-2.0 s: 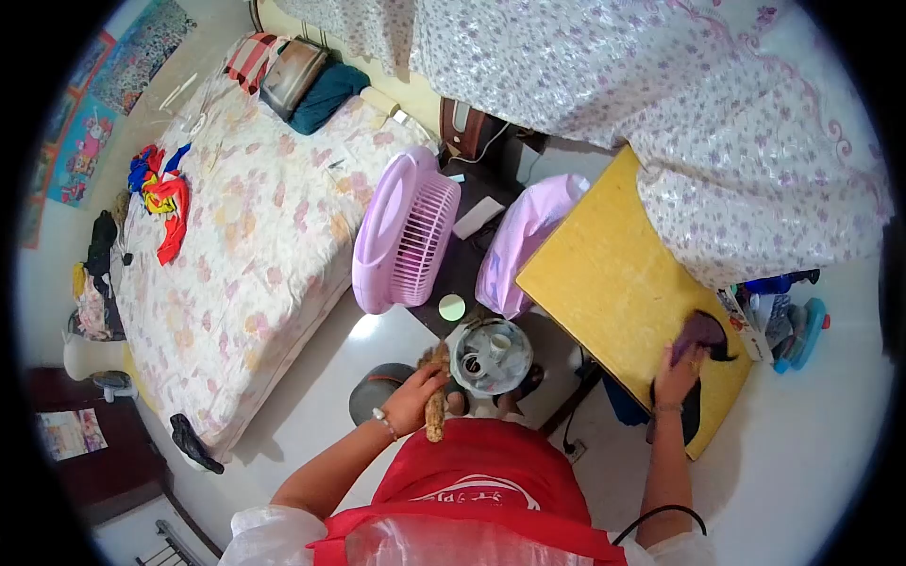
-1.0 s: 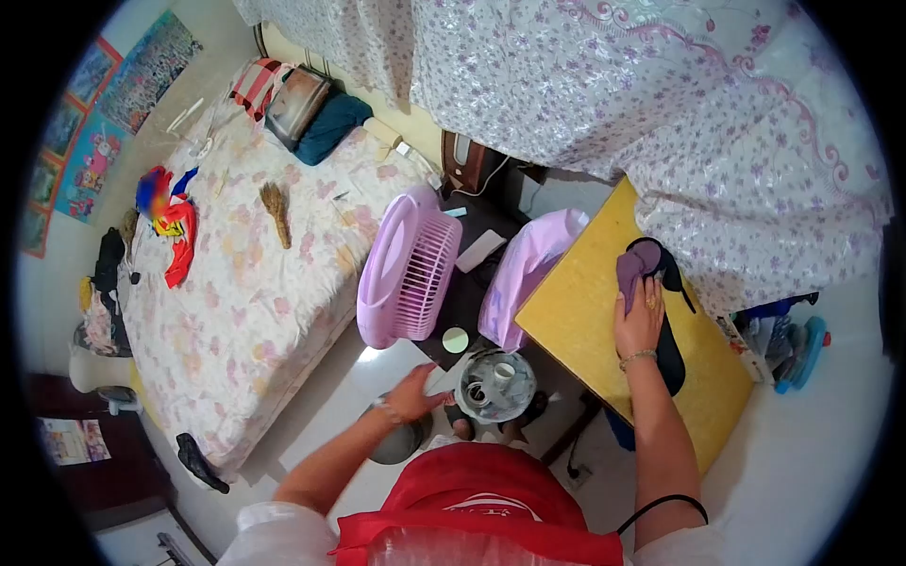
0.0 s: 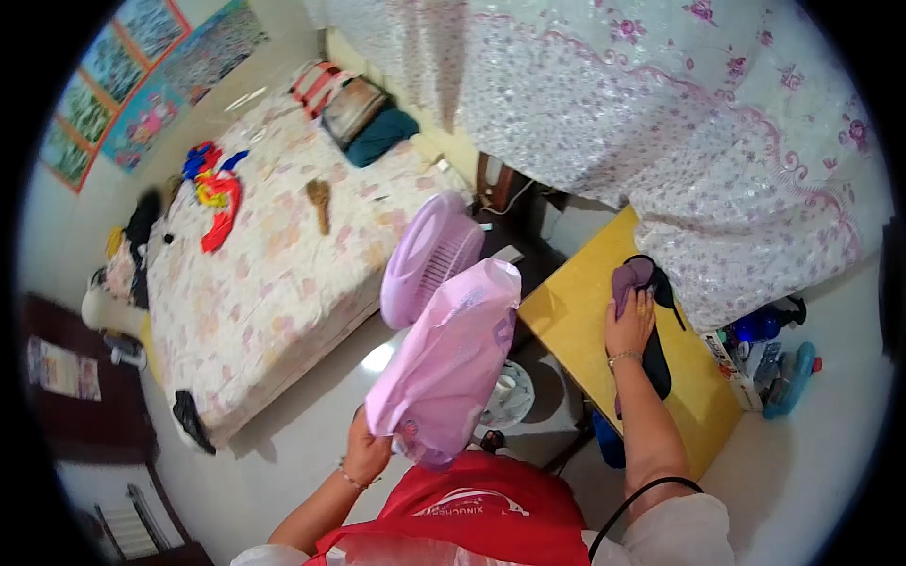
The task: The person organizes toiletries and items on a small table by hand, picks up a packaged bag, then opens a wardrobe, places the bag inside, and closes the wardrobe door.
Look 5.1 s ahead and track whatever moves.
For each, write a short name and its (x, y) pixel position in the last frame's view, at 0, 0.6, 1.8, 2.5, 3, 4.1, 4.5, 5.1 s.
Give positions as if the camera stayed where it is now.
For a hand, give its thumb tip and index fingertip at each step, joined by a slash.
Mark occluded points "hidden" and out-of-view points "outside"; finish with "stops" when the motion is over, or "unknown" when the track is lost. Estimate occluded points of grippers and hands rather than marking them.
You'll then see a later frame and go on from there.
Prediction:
purple and black fabric item: (636, 293) (628, 340) (628, 340) hidden hidden hidden hidden hidden
pink plastic packaged bag: (447, 362) (302, 548) outside (136, 527) (119, 513) (89, 433) (83, 415) (75, 376)
left hand: (389, 424)/(393, 402) (231, 565)/(235, 551) outside (152, 537)/(144, 535) (148, 534)/(145, 534) (92, 444)/(95, 439) (84, 423)/(87, 418) (66, 400)/(67, 405)
right hand: (616, 303)/(634, 290) (424, 493)/(412, 438) outside/(194, 556) (127, 506)/(137, 506) (102, 481)/(110, 491) (90, 431)/(93, 422) (85, 412)/(90, 407) (75, 369)/(78, 369)

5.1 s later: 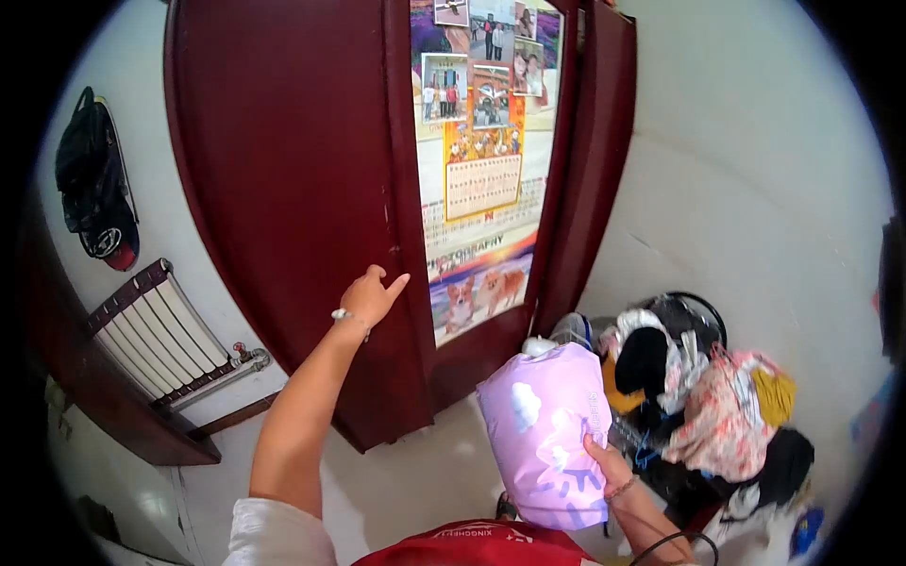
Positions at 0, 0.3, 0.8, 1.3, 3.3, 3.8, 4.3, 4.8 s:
pink plastic packaged bag: (549, 434) (559, 336) (501, 332) (408, 316) (305, 20) hidden hidden hidden
dark red wardrobe door: (297, 191) (298, 183) (186, 278) (135, 269) (132, 207) (306, 133) (333, 133) (263, 287)
left hand: (402, 279)/(381, 279) (417, 246)/(396, 259) (322, 424)/(291, 415) (290, 446)/(243, 435) (343, 440)/(322, 429) (420, 315)/(398, 325) (415, 252)/(395, 255) (415, 559)/(408, 565)
right hand: (583, 440)/(574, 438) (585, 343)/(573, 348) (518, 329)/(507, 340) (452, 314)/(443, 323) (316, 122)/(310, 101) (477, 184)/(470, 166) (470, 242)/(454, 239) (358, 451)/(346, 459)

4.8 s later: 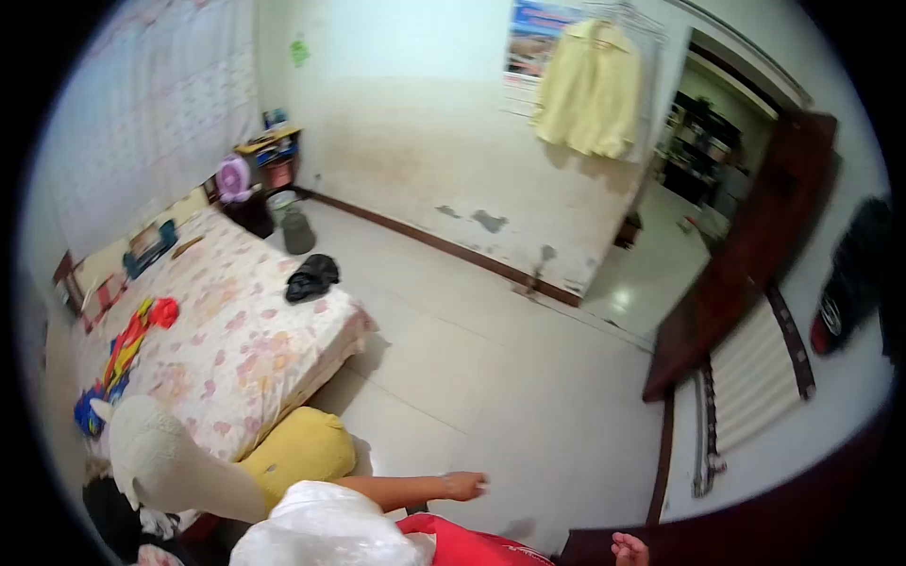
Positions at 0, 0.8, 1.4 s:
left hand: (485, 494)/(485, 484) (403, 354)/(401, 358) (375, 367)/(375, 376)
right hand: (624, 550)/(624, 536) (534, 258)/(529, 261) (440, 168)/(436, 170)

